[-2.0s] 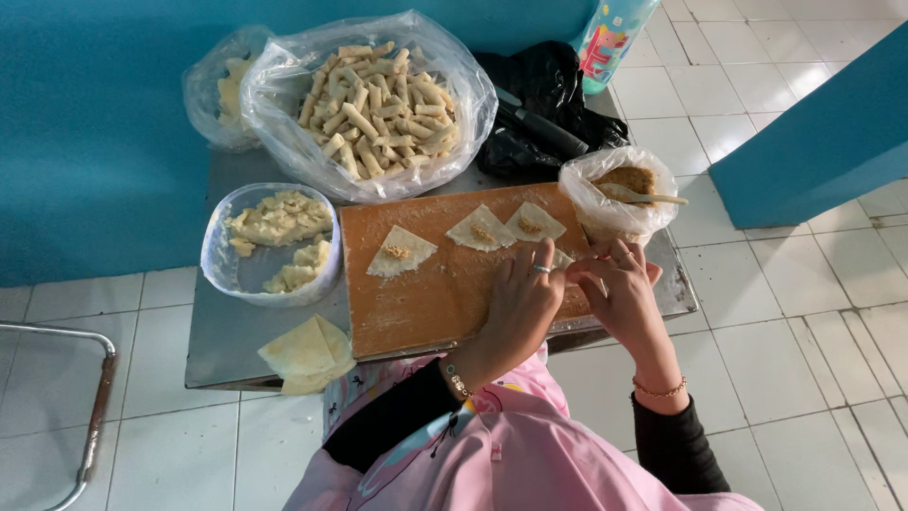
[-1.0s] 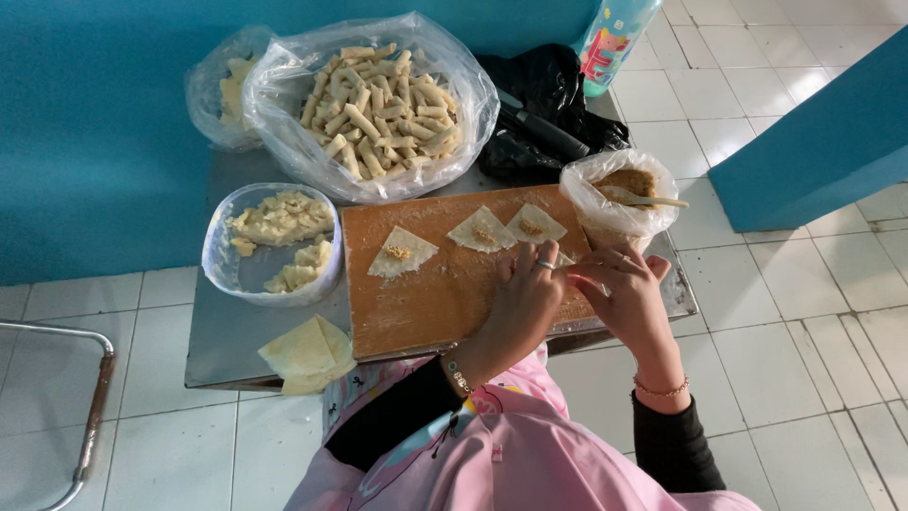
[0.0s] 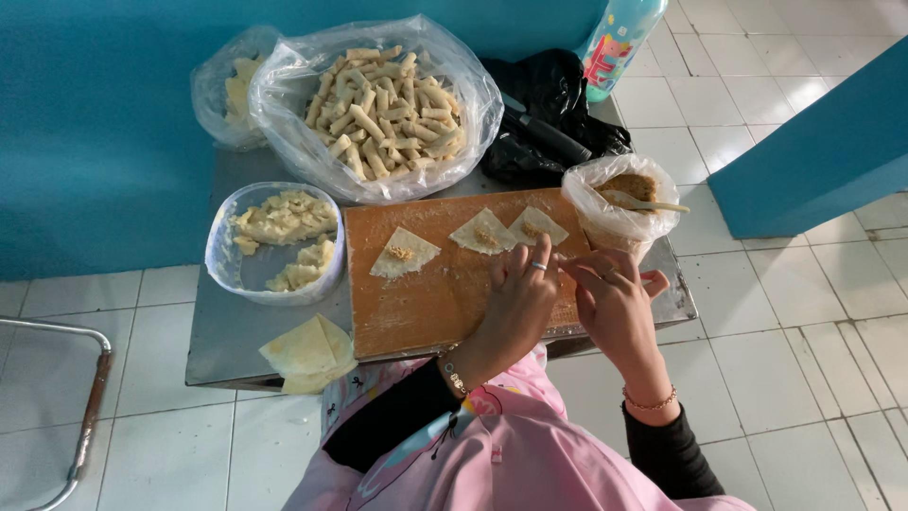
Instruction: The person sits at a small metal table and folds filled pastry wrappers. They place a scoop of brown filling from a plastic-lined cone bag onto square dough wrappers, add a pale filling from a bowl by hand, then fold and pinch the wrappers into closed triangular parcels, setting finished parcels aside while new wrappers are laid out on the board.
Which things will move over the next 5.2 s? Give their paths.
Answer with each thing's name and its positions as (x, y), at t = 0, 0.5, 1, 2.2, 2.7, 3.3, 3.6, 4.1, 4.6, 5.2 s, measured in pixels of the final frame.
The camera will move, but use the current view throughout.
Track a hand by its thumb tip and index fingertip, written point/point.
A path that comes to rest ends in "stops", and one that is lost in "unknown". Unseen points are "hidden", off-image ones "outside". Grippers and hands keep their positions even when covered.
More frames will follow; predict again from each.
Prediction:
left hand: (543, 288)/(548, 254) (544, 282)/(552, 247) (510, 283)/(511, 241) (386, 274)/(371, 259) (374, 278)/(377, 259) (392, 257)/(398, 224) (394, 259)/(407, 242) (388, 263)/(403, 247) (397, 267)/(407, 255) (403, 253)/(392, 251)
right hand: (580, 288)/(563, 266) (582, 284)/(564, 248) (572, 275)/(557, 244) (461, 211)/(451, 189) (429, 261)/(433, 244) (423, 253)/(425, 225) (421, 255)/(422, 217) (422, 261)/(412, 221) (419, 271)/(398, 234) (416, 254)/(414, 244)

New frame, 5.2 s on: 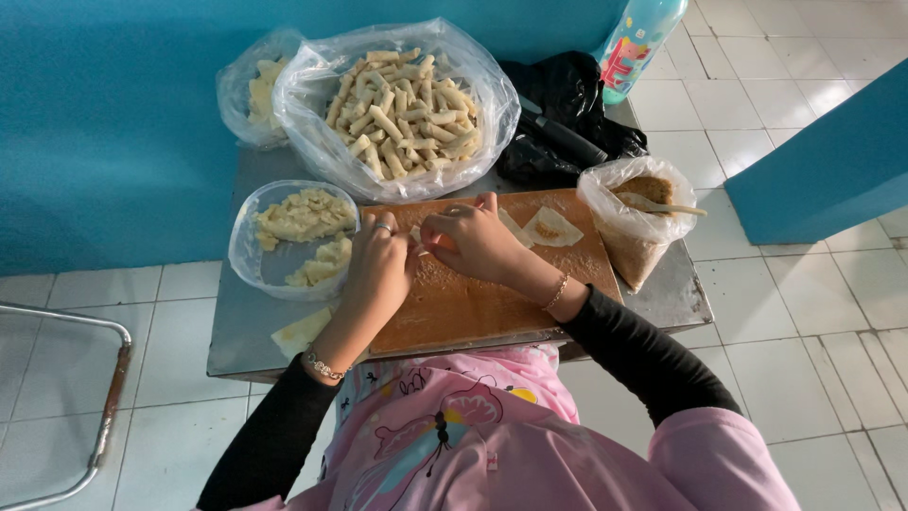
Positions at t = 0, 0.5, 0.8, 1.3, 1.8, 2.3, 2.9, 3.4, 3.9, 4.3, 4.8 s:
filled pastry wrapper: (417, 241) (419, 239) (416, 238) (412, 235) (421, 240) (414, 232) (414, 233) (409, 230) (407, 224) (404, 222) (424, 181)
left hand: (418, 251)/(407, 249) (404, 250)/(409, 237) (402, 266)/(407, 255) (400, 254)/(401, 244) (407, 249)/(404, 242) (406, 252)/(403, 252) (396, 255)/(399, 250) (404, 251)/(402, 236) (408, 248)/(403, 229) (440, 272)/(429, 239) (434, 278)/(434, 264)
right hand: (431, 252)/(429, 241) (431, 254)/(428, 243) (431, 255)/(427, 247) (423, 251)/(418, 238) (428, 255)/(423, 239) (424, 249)/(422, 241) (421, 250)/(422, 238) (427, 248)/(414, 231) (428, 243)/(416, 226) (425, 239)/(412, 223) (426, 197)/(424, 181)

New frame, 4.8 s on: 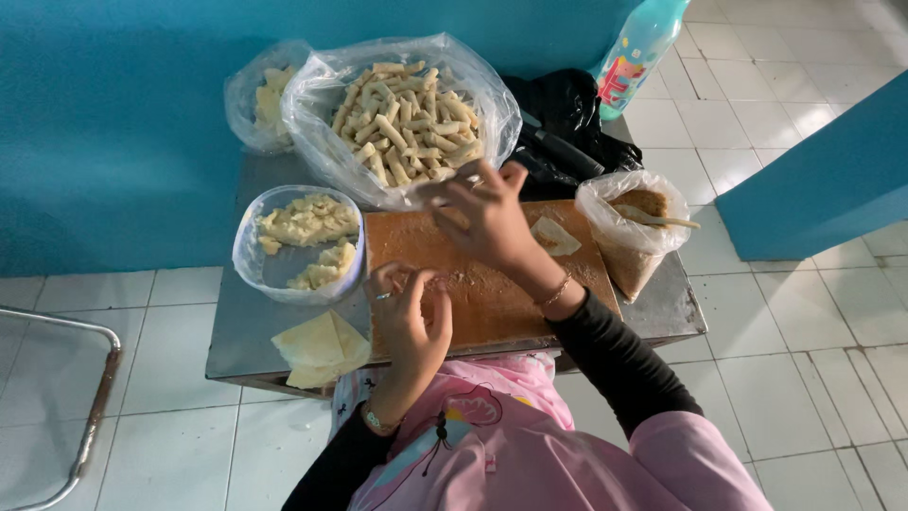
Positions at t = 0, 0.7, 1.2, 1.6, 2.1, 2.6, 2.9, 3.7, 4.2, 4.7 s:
left hand: (437, 287)/(438, 273) (474, 285)/(462, 282) (473, 239)/(473, 239) (483, 234)/(491, 228) (498, 242)/(515, 205) (492, 247)/(496, 245) (487, 255)/(494, 247) (507, 252)/(488, 249) (503, 234)/(500, 221) (494, 239)/(490, 236)
right hand: (431, 207)/(430, 192) (521, 167)/(522, 156) (524, 253)/(532, 246) (522, 245)/(528, 242) (519, 248)/(523, 219) (516, 257)/(522, 225) (509, 262)/(505, 230) (510, 247)/(512, 231) (509, 247)/(512, 233) (512, 238)/(509, 227)

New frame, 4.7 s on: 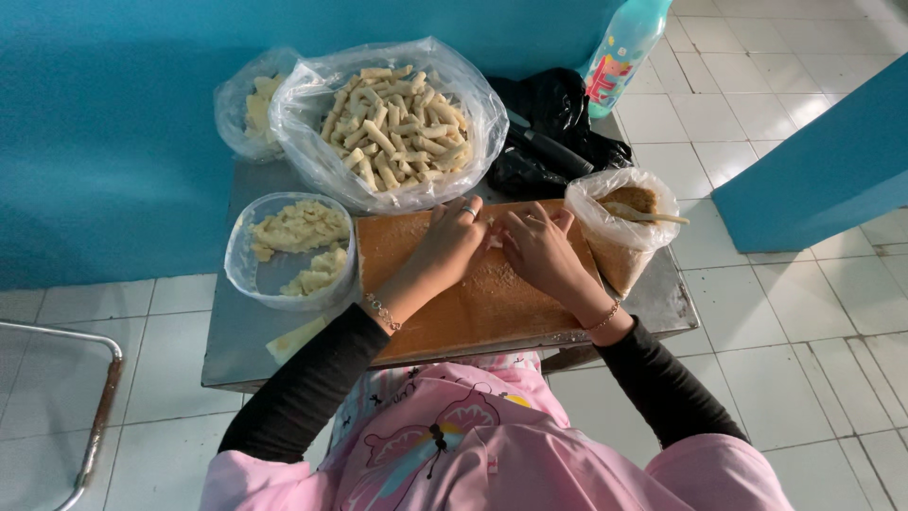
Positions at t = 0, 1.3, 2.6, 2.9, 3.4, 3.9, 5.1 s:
filled pastry wrapper: (494, 237) (488, 224) (485, 214) (488, 229) (450, 311) (469, 330) (451, 327)
left hand: (484, 239)/(480, 236) (469, 241)/(469, 235) (462, 232)/(477, 208) (452, 243)/(451, 211) (458, 324)/(449, 308) (474, 347)/(465, 329) (459, 339)/(448, 328)
right hand: (502, 238)/(498, 227) (506, 239)/(496, 228) (497, 226)/(488, 190) (504, 240)/(501, 187) (508, 307)/(499, 298) (509, 330)/(492, 328) (515, 345)/(479, 326)

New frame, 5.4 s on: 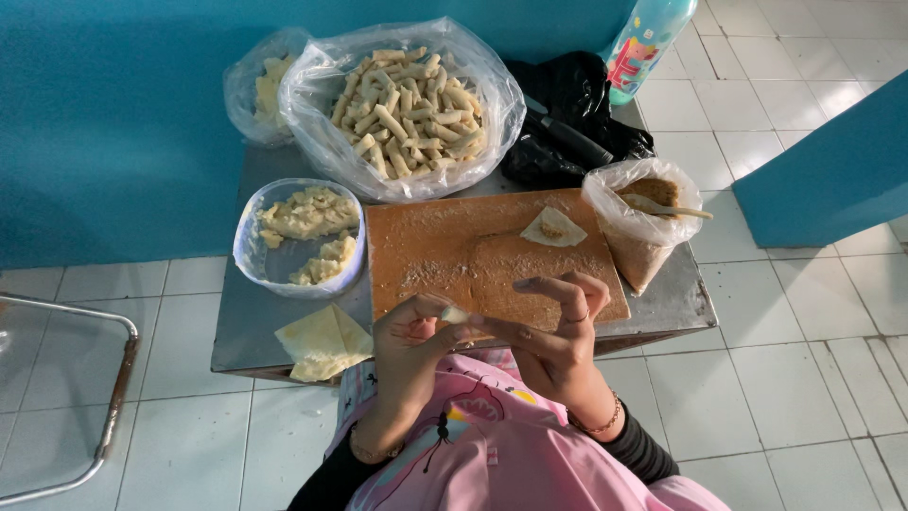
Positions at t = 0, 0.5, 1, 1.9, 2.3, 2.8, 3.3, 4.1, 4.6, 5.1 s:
filled pastry wrapper: (457, 315) (459, 316) (464, 323) (468, 327) (466, 326) (462, 326) (426, 272) hidden hidden hidden
filled pastry wrapper: (552, 230) (552, 230) (552, 230) (552, 230) (552, 230) (552, 230) (552, 230) (555, 227) (557, 227) (553, 257)
left hand: (467, 331)/(453, 318) (470, 332)/(457, 318) (473, 339)/(462, 324) (475, 343)/(462, 327) (474, 342)/(460, 328) (472, 343)/(457, 331) (437, 276)/(418, 275) (519, 223)/(517, 229) (530, 227)/(531, 230) (536, 247)/(543, 238)
right hand: (513, 334)/(483, 320) (514, 332)/(483, 318) (516, 340)/(489, 326) (525, 340)/(496, 327) (517, 344)/(487, 329) (516, 341)/(486, 328) (570, 321)/(554, 307) (583, 241)/(589, 231) (580, 240)/(583, 231) (575, 258)/(582, 246)

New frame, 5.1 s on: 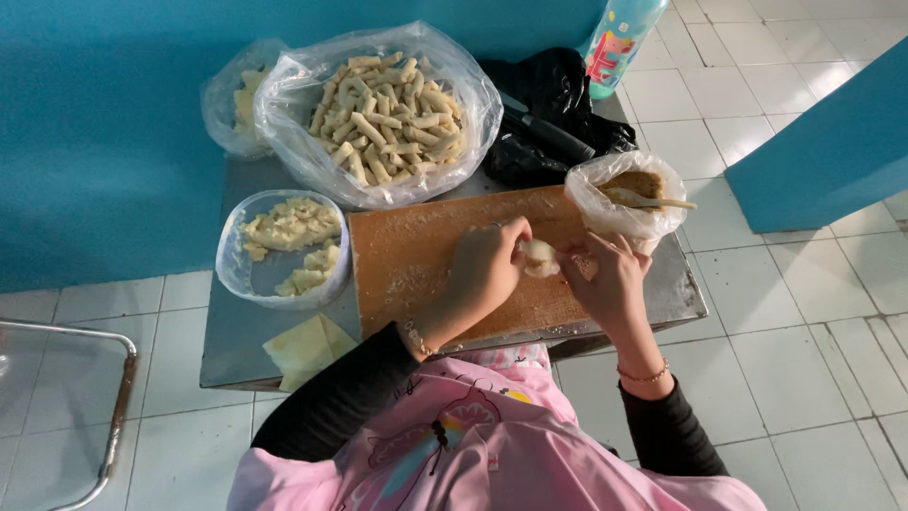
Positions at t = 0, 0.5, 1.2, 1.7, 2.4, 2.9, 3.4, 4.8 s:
left hand: (520, 248)/(525, 239) (532, 281)/(535, 267) (520, 288)/(531, 274) (525, 286)/(524, 279) (522, 274)/(520, 266) (512, 283)/(516, 274) (516, 279)/(514, 270) (514, 290)/(518, 250)
right hand: (560, 257)/(565, 244) (544, 285)/(562, 241) (548, 302)/(555, 246) (539, 302)/(552, 245) (539, 288)/(541, 274) (544, 288)/(542, 277) (535, 287)/(535, 274) (549, 285)/(533, 264)

